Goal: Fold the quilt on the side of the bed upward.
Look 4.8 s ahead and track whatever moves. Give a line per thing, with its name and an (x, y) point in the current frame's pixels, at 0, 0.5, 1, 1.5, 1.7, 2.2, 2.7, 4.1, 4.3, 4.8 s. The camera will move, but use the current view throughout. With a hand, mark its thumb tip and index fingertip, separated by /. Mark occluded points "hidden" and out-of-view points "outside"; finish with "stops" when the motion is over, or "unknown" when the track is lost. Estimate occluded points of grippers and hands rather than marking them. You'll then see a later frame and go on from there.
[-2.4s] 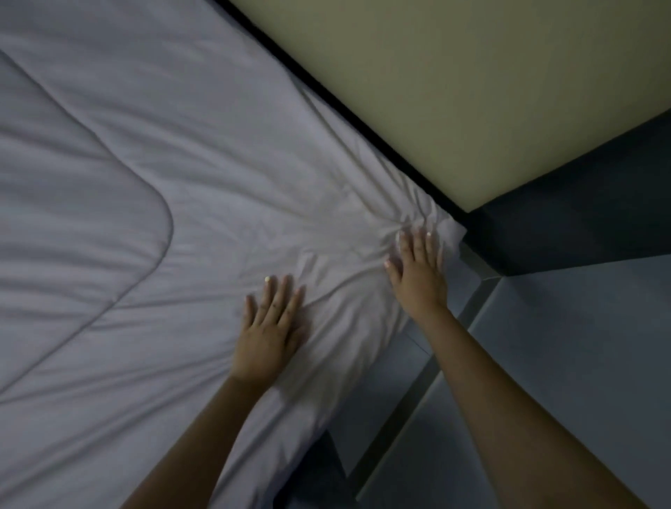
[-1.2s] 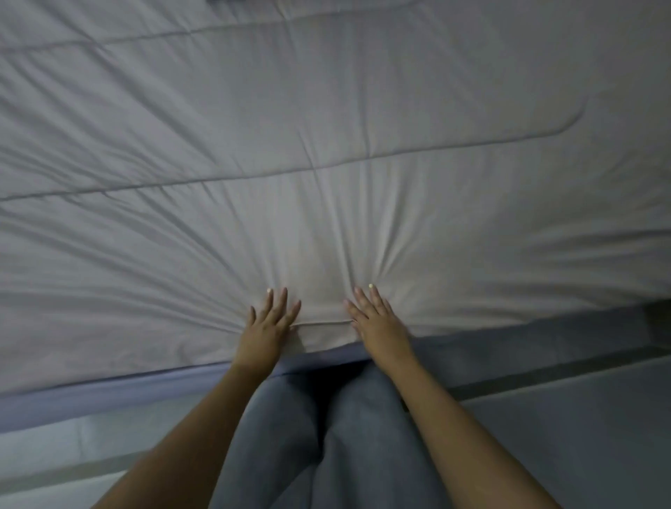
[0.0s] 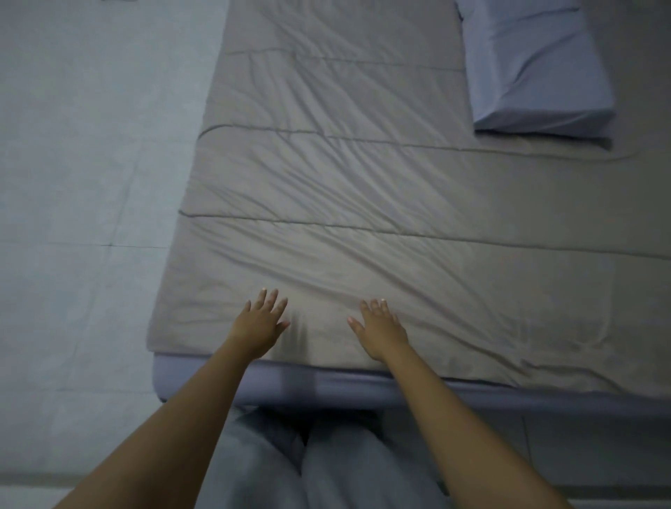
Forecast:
beige quilt: (440, 136) (347, 199) (318, 211) (473, 167) stops
left hand: (287, 319)/(284, 295) (185, 327)/(198, 301) (163, 353)/(178, 351) (158, 291)/(172, 271) (125, 267)/(144, 249) (33, 197)/(54, 188) (74, 112)/(88, 113) (215, 51)/(235, 61) outside/(232, 11) outside
right hand: (350, 317)/(365, 299) (221, 330)/(248, 309) (223, 356)/(232, 362) (216, 320)/(248, 315) (183, 297)/(220, 297) (86, 235)/(126, 251) (123, 140)/(155, 167) (215, 86)/(228, 109) (215, 32)/(227, 54) outside

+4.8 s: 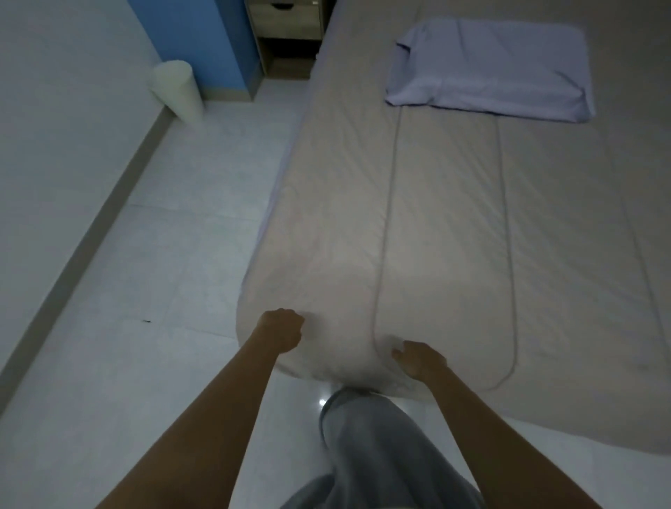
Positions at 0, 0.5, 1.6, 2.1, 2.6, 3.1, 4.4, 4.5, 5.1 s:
beige quilt: (493, 178) (493, 178) (378, 184) (484, 190) (484, 190) (422, 144) outside outside (425, 5)
left hand: (296, 326)/(298, 317) (241, 268)/(248, 267) (274, 257)/(284, 276) (267, 199)/(285, 204) (298, 96)/(308, 102) (314, 107)/(316, 116) outside outside outside
right hand: (391, 347)/(401, 346) (332, 287)/(347, 297) (267, 310)/(286, 308) (260, 259)/(274, 270) (292, 128)/(306, 140) (316, 127)/(326, 135) outside outside outside

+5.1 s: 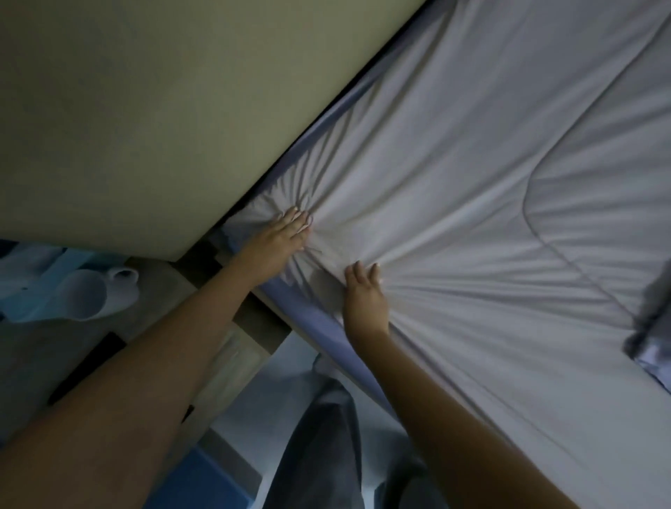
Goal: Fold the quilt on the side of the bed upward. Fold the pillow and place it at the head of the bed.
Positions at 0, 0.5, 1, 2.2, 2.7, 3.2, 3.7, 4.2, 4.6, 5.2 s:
beige quilt: (535, 199) (660, 226) outside stops
lavender pillow: (657, 352) (657, 352) (657, 352) outside outside outside outside outside stops
left hand: (290, 246)/(296, 237) (381, 288)/(393, 263) (602, 461)/(622, 413) outside outside outside/(639, 399) outside outside outside outside
right hand: (360, 286)/(354, 260) (469, 361)/(486, 332) (669, 508)/outside outside outside outside outside outside outside outside

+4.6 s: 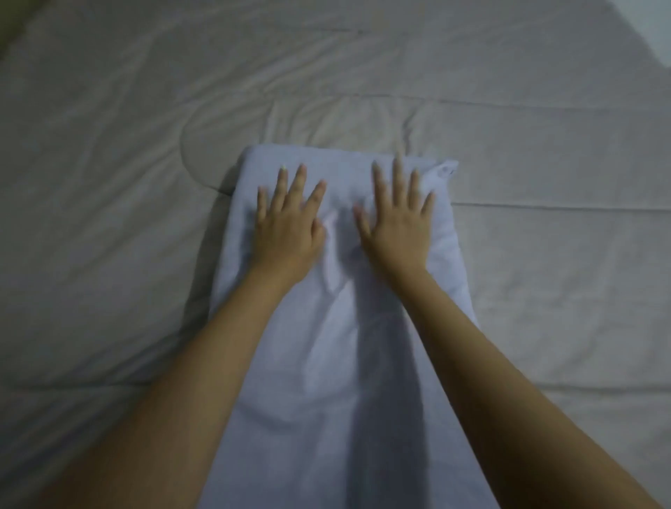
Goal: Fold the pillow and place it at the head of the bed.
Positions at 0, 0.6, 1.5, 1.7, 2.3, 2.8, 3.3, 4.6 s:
lavender pillow: (344, 325) (344, 325) (344, 325) (344, 325) (344, 325) (344, 325) (346, 372) outside
left hand: (319, 223)/(318, 190) (314, 209)/(304, 173) (301, 452)/(282, 389) (303, 460)/(280, 401) (314, 321)/(299, 277) (302, 279)/(292, 241) (237, 333)/(194, 298) outside
right hand: (357, 206)/(378, 172) (372, 200)/(396, 166) (397, 438)/(427, 382) (385, 458)/(412, 401) (372, 337)/(393, 294) (359, 292)/(381, 253) (440, 336)/(476, 334) (37, 375)/(67, 375)

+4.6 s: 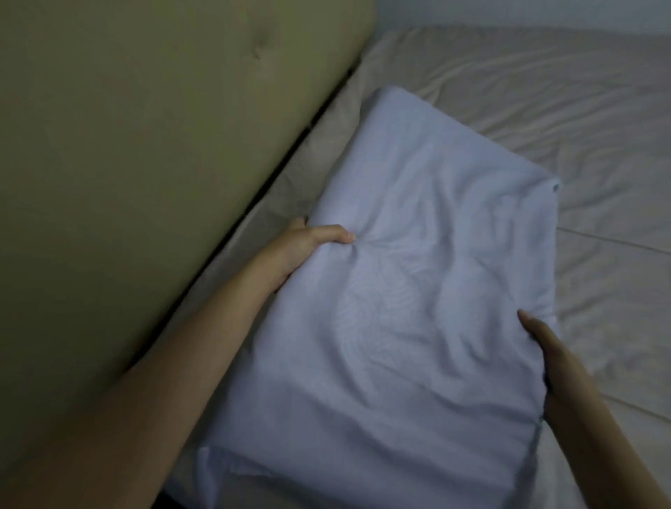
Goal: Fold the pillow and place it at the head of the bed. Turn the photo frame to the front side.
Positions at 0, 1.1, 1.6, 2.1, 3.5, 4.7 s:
lavender pillow: (404, 299) (233, 246) (239, 236) (175, 386) stops
left hand: (360, 239)/(337, 228) (198, 168)/(172, 147) (156, 251)/(122, 188) (2, 497)/outside outside outside
right hand: (513, 314)/(493, 321) (281, 258)/(293, 270) (263, 317)/(287, 317) (222, 400)/(243, 395) outside outside

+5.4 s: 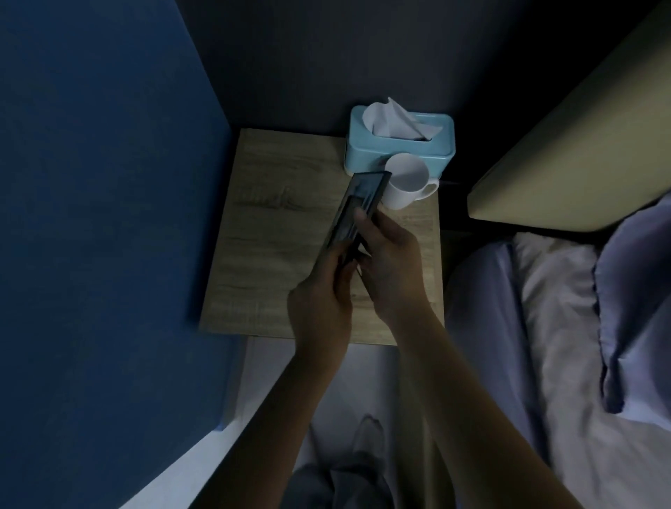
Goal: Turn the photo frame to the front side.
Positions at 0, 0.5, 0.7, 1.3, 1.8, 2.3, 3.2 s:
black-backed photo frame: (354, 218) (350, 247) (348, 235) (338, 254) (334, 261) (335, 263) (337, 267)
left hand: (352, 260)/(347, 237) (288, 209)/(285, 208) (283, 198)/(310, 210) (285, 246)/(289, 241) (280, 254)/(289, 252) (279, 257)/(290, 257) (277, 269)/(274, 259)
right hand: (358, 213)/(345, 210) (401, 221)/(383, 208) (410, 201)/(382, 199) (393, 235)/(374, 231) (394, 261)/(368, 261) (392, 264)/(367, 266) (386, 279)/(363, 281)

